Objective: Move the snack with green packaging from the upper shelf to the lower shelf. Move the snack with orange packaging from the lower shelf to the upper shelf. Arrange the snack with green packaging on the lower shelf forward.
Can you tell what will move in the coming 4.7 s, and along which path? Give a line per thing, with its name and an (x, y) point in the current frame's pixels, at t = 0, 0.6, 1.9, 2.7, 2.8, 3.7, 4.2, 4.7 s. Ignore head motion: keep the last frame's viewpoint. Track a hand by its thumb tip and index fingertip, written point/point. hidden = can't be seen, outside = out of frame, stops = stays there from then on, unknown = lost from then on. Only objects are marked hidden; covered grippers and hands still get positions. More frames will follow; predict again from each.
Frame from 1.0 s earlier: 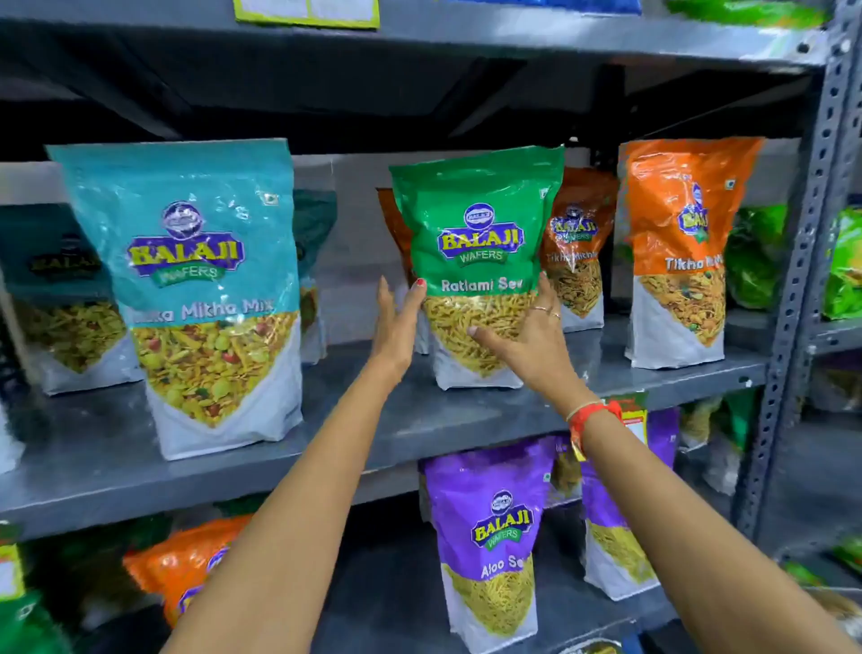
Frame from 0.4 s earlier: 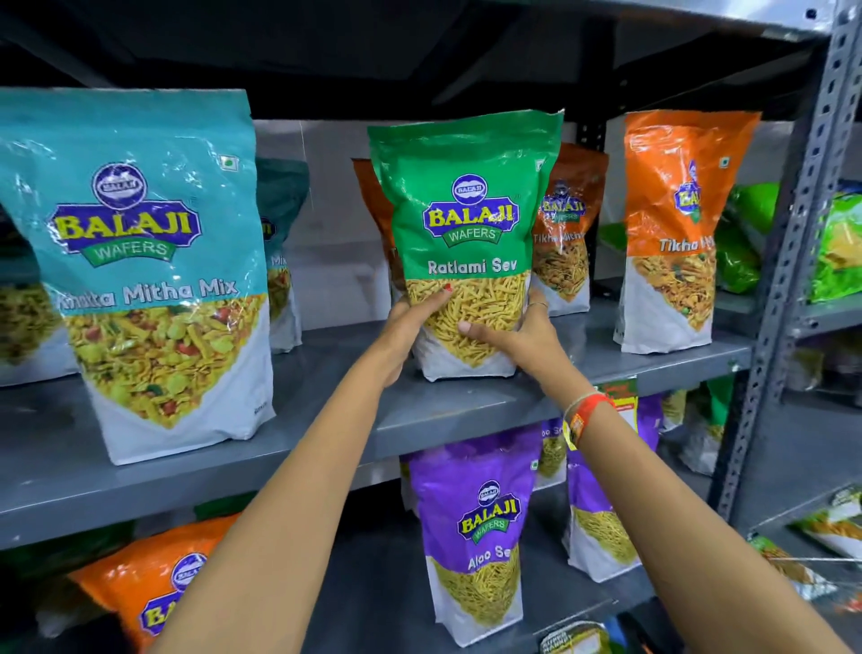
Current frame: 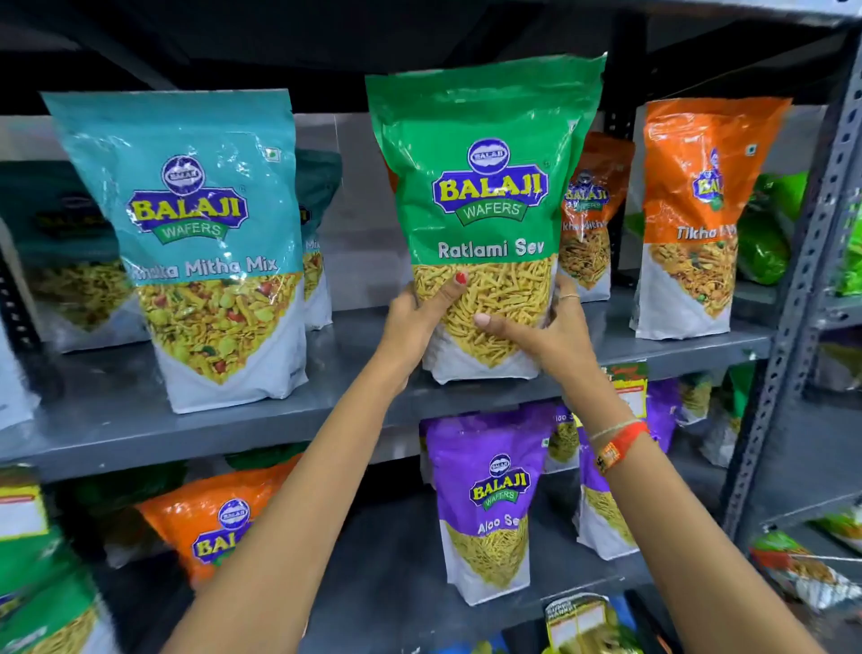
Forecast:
green Balaji Ratlami Sev packet: (488, 220) (410, 440) (373, 536) stops
orange Balaji Tikha Mitha Mix packet: (222, 537) (222, 537) (222, 537) (112, 618) (114, 607) (495, 240) (473, 299) (473, 299)
left hand: (463, 277)/(461, 277) (371, 519)/(364, 487) (236, 625)/(190, 608) outside outside (492, 311)/(452, 290) (476, 330)/(431, 276) (321, 548)/(289, 534)
right hand: (472, 320)/(522, 273) (384, 564)/(442, 493) outside/(307, 604) outside/(229, 629) outside/(244, 625) (488, 337)/(527, 298) (514, 366)/(551, 330) (371, 587)/(421, 542)

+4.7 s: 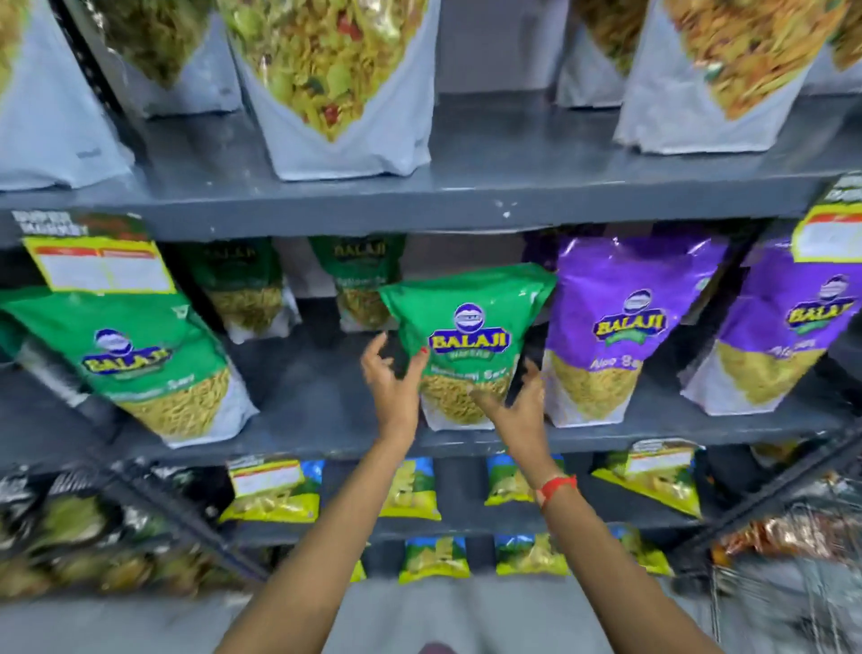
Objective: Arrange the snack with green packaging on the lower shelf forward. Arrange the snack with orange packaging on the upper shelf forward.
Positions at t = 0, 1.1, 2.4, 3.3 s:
green Balaji Ratlami Sev packet: (467, 348) (340, 355) (355, 358) (355, 358)
orange Balaji Tikha Mitha Mix packet: (734, 47) (734, 47) (734, 47) outside
left hand: (422, 352)/(390, 335) (305, 372)/(309, 372) (590, 112)/(604, 122) outside/(643, 7)
right hand: (467, 393)/(516, 364) (341, 399)/(390, 378) (722, 169)/(789, 134) outside/(787, 6)

